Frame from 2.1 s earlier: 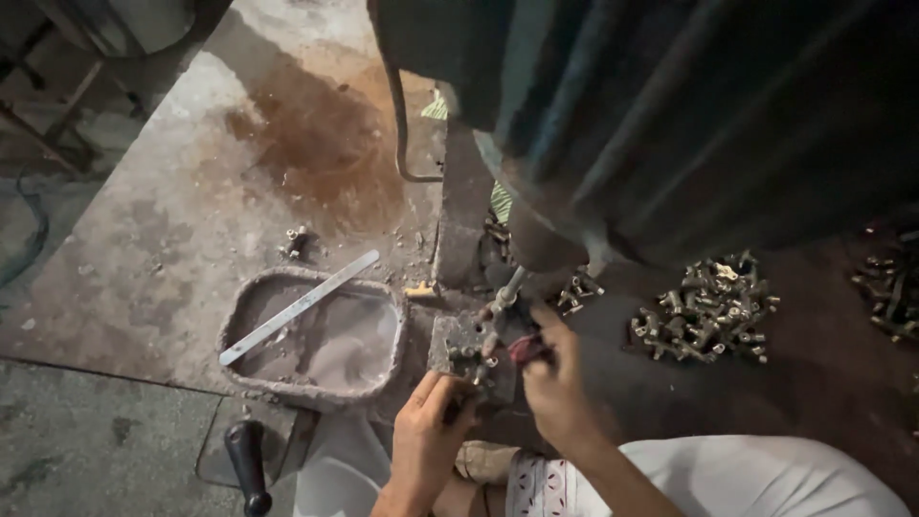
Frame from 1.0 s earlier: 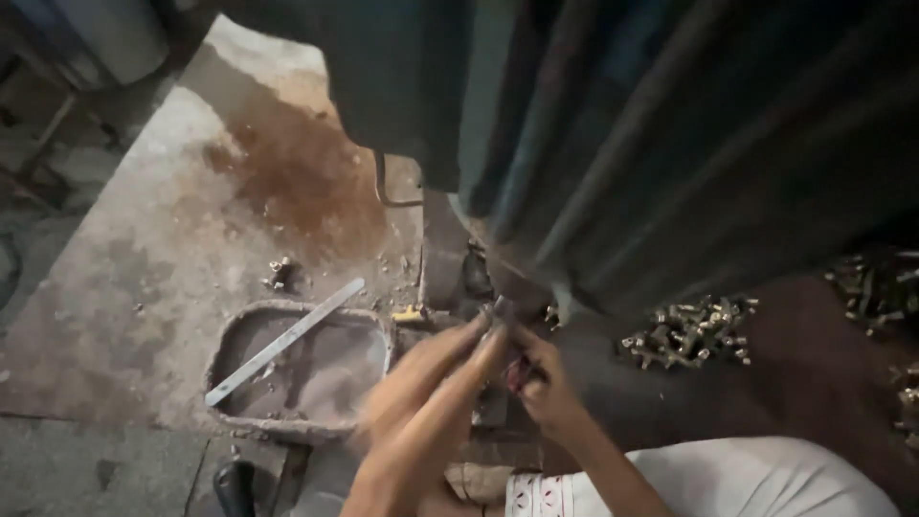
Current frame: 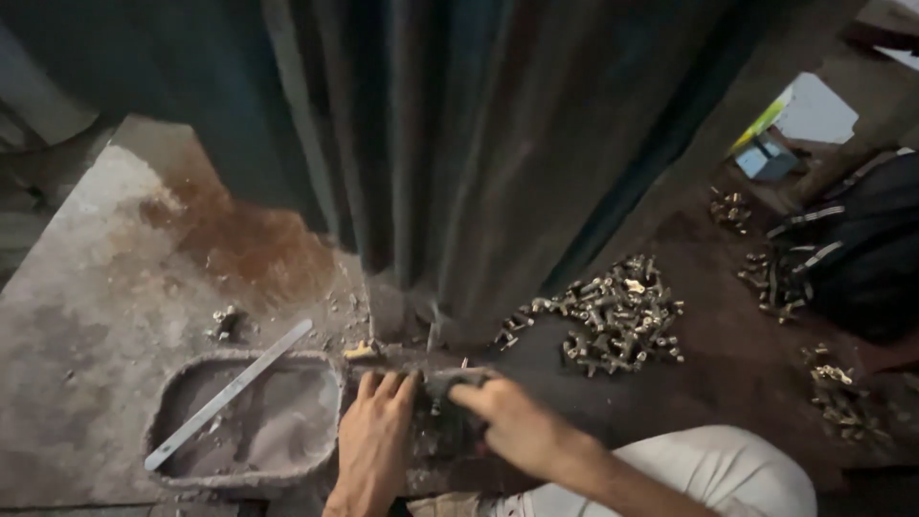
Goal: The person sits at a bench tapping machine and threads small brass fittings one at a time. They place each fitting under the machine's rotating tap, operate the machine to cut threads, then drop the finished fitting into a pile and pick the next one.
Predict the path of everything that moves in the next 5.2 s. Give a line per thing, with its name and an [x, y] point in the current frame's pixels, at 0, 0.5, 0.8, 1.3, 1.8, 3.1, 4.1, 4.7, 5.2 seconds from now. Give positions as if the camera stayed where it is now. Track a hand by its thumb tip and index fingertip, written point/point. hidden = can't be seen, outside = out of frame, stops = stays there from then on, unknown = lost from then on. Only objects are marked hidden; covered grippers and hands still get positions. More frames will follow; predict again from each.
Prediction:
dark holding tool with red handle: [462, 399] [460, 389] [459, 375] [445, 370] [453, 340] [461, 347] [474, 373] stops
small brass fitting: [431, 402] [436, 359] [436, 340] [418, 344] [417, 342] [426, 342] [453, 338] [444, 342] [447, 344]
small brass fitting: hidden hidden hidden hidden [477, 487] [424, 382] [416, 402] stops
left hand: [402, 421]/[414, 371] [437, 386]/[422, 357] [430, 372]/[398, 336] [584, 365]/[568, 340] [477, 475]/[478, 459] [447, 429]/[454, 396] [310, 462]/[314, 441] [373, 469]/[376, 456] [417, 451]/[408, 437]
right hand: [487, 422]/[448, 393] [472, 406]/[452, 357] [476, 395]/[474, 354] [467, 384]/[450, 342] [459, 349]/[437, 322] [482, 355]/[449, 323] [486, 386]/[489, 352] [484, 406]/[479, 362] [488, 402]/[486, 360]

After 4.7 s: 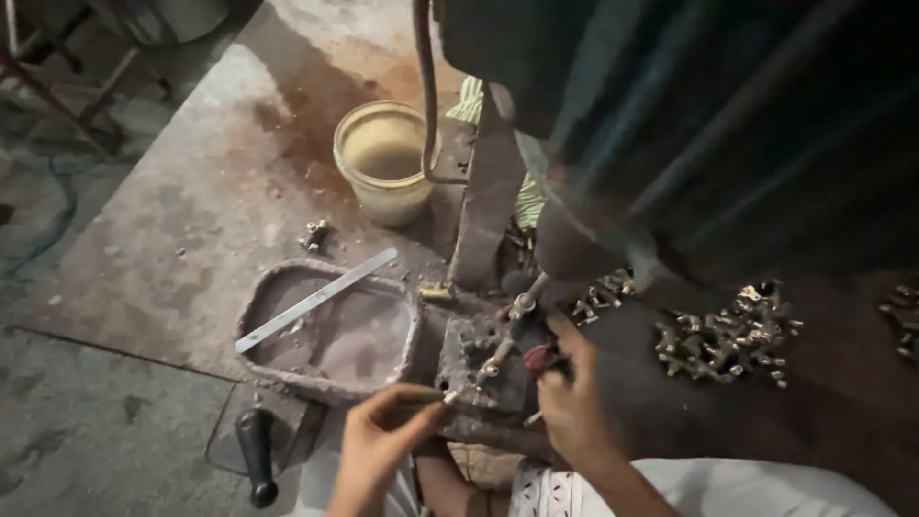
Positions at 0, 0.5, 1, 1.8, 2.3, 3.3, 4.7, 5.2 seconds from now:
dark holding tool with red handle: [536, 346] [540, 348] [543, 345] [540, 360] [521, 385] [549, 332] [503, 324] [494, 327]
small brass fitting: [482, 359] [482, 359] [482, 359] [494, 356] [501, 355] [519, 306] [517, 299] [513, 300]
small brass fitting: hidden hidden hidden hidden hidden hidden [560, 448] [494, 347]
left hand: [436, 411]/[440, 400] [482, 406]/[475, 390] [484, 361]/[492, 331] [503, 344]/[511, 295] [490, 386]/[489, 359] [475, 323]/[478, 289] [563, 454]/[566, 414] [496, 397]/[505, 355]
right hand: [550, 378]/[555, 333] [555, 376]/[561, 332] [558, 368]/[559, 320] [554, 372]/[553, 332] [550, 422]/[523, 368] [573, 346]/[564, 352] [515, 331]/[511, 329] [508, 326]/[506, 322]

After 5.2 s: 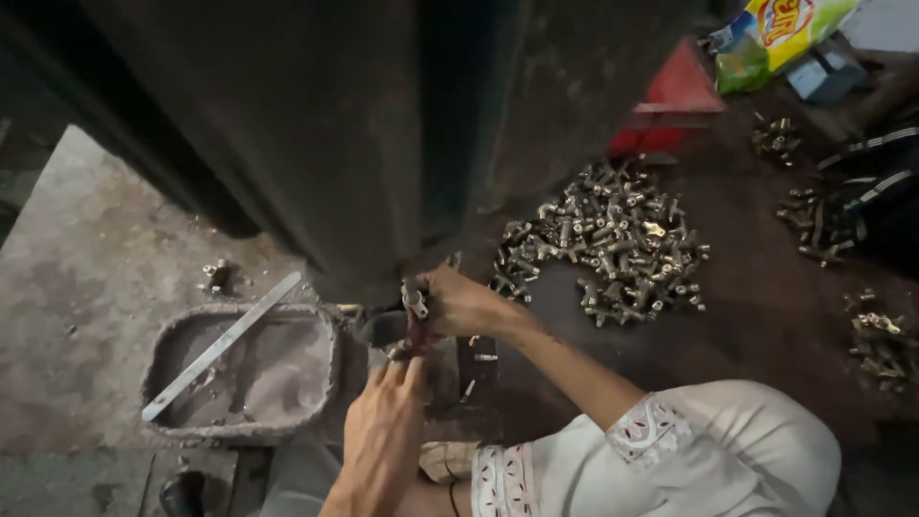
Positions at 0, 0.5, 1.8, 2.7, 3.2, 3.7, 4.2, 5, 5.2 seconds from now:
dark holding tool with red handle: [402, 330] [395, 324] [412, 305] [410, 301] [418, 318] [446, 370] [449, 373] [403, 308] [422, 335]
small brass fitting: [415, 299] hidden [438, 297] [434, 302] [425, 318] hidden hidden hidden hidden
small brass fitting: [398, 352] [409, 371] [409, 371] [409, 371] [409, 371] [409, 371] [405, 356] [422, 287] [422, 290]
left hand: [417, 399]/[418, 355] [471, 443]/[481, 418] [405, 429]/[395, 411] [375, 400]/[363, 369] [380, 374]/[383, 338] [350, 377]/[350, 358] [403, 386]/[384, 357] [509, 399]/[514, 380] [521, 312]/[523, 283]
right hand: [416, 326]/[413, 322] [394, 324]/[410, 301] [415, 321]/[418, 301] [414, 318]/[424, 312] [442, 314]/[433, 303] [487, 407]/[454, 352] [459, 391]/[439, 343] [450, 292]/[436, 300] [436, 335]/[440, 334]

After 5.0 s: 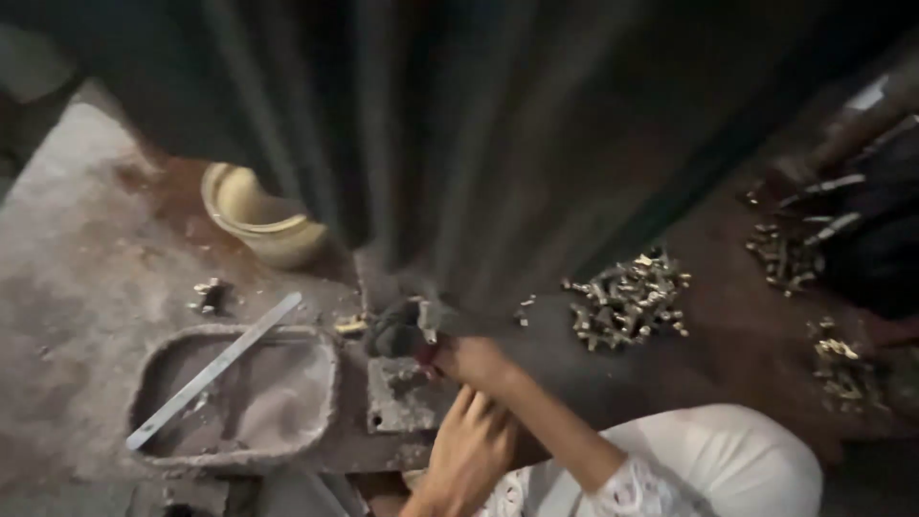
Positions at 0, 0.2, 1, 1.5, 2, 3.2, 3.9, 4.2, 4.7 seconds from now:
dark holding tool with red handle: [406, 339] [420, 367] [409, 358] [408, 359] [408, 365] [410, 335] [412, 349] stops
small brass fitting: [427, 319] [427, 322] [432, 335] [428, 335] [432, 343] [436, 330] [442, 339] stops
small brass fitting: hidden hidden [468, 464] [415, 398] stops
left hand: [509, 434]/[513, 414] [517, 347]/[520, 318] [469, 462]/[478, 430] [422, 439]/[429, 392] [511, 407]/[511, 396] [364, 466]/[366, 448] [403, 427]/[397, 405] [403, 422]/[408, 383] [395, 425]/[373, 393]
right hand: [453, 325]/[439, 332] [435, 367]/[437, 366] [432, 358]/[424, 354] [429, 361]/[422, 349] [412, 367]/[405, 359] [417, 354]/[420, 341] [420, 364]/[417, 320] [417, 349]/[414, 334] [417, 344]/[429, 335]

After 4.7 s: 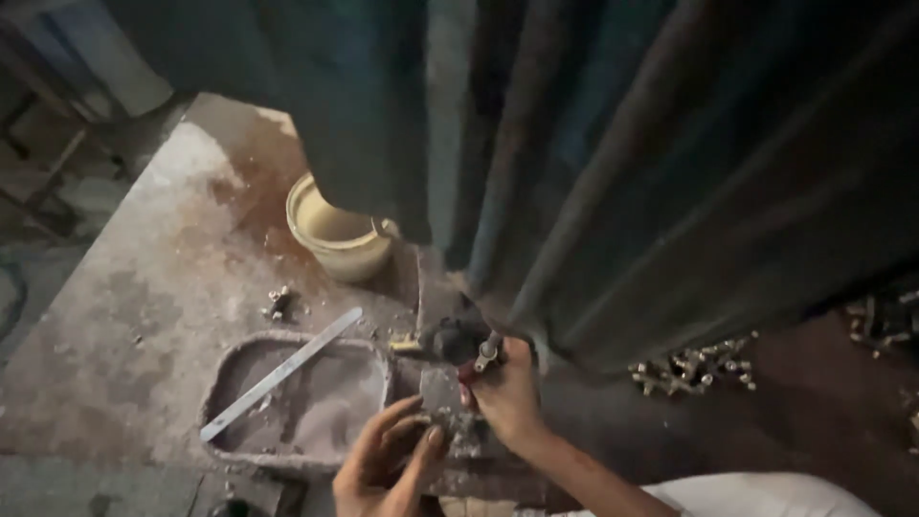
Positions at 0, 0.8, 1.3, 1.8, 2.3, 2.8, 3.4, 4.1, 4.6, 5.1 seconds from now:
dark holding tool with red handle: [459, 352] [481, 447] [524, 508] outside outside outside outside [490, 418] [504, 391] [497, 390]
small brass fitting: [487, 353] [492, 455] hidden hidden hidden hidden hidden hidden hidden hidden
small brass fitting: [459, 415] [459, 415] [459, 415] [459, 415] [459, 415] [459, 415] [459, 415] [459, 415] [483, 358] [478, 347]
left hand: [436, 434]/[417, 398] [478, 487]/[478, 449] [339, 374]/[343, 347] outside/[466, 510] outside outside outside [429, 459]/[422, 446] [485, 405]/[459, 376] [435, 454]/[434, 413]
right hand: [462, 354]/[476, 347] [507, 444]/[486, 443] [517, 487]/[507, 483] outside/[493, 510] outside outside outside [522, 448]/[492, 412] [514, 412]/[515, 374] [505, 402]/[501, 363]

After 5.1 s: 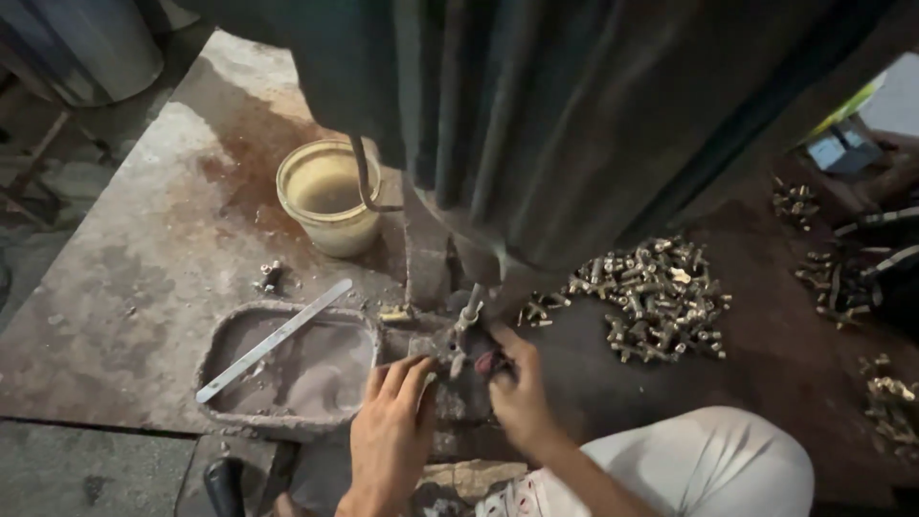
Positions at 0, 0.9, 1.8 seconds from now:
left hand: [429, 401]/[428, 365] [420, 425]/[405, 400] [426, 374]/[449, 336]
right hand: [493, 364]/[489, 328] [496, 374]/[503, 339] [503, 378]/[486, 339]

